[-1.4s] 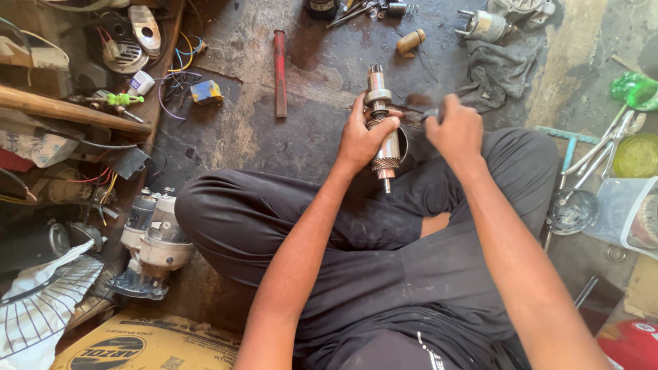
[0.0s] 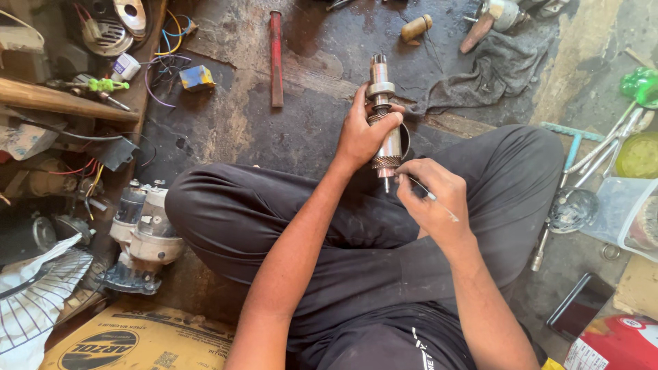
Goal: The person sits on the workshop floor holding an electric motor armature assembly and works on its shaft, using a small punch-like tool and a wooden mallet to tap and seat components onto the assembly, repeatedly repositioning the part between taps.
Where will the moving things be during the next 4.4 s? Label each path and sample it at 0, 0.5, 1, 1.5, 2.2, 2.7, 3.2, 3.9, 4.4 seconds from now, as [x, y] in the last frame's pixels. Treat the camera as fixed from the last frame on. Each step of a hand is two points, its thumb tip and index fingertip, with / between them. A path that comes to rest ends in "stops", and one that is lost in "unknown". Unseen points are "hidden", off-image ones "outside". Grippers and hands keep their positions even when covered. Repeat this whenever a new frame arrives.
thin metal punch-like tool: [429, 195] [414, 194] [435, 201] [427, 197] [407, 199] [406, 205] [417, 194] [405, 207] [400, 208]
right hand: [403, 175]/[403, 169] [399, 172]/[397, 163] [411, 187]/[407, 177] [405, 172]/[402, 167] [402, 172]/[399, 162] [400, 178]/[395, 166] [396, 174]/[395, 168] [394, 178]/[390, 170] [393, 179]/[391, 168]

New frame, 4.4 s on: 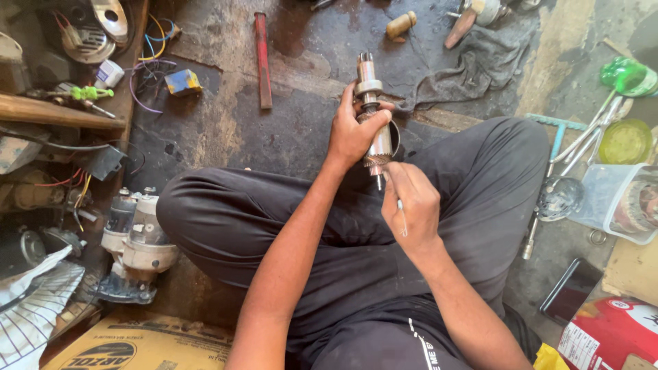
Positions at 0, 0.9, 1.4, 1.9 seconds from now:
metal motor armature: [373, 121] [376, 131] [376, 131] [378, 136]
thin metal punch-like tool: [399, 202] [491, 203] [462, 204] [440, 212]
left hand: [385, 114]/[367, 80] [438, 191]/[439, 183] [418, 179]/[415, 176] [377, 120]/[364, 107]
right hand: [391, 175]/[389, 164] [439, 190]/[442, 183] [437, 186]/[428, 174] [425, 189]/[419, 182]

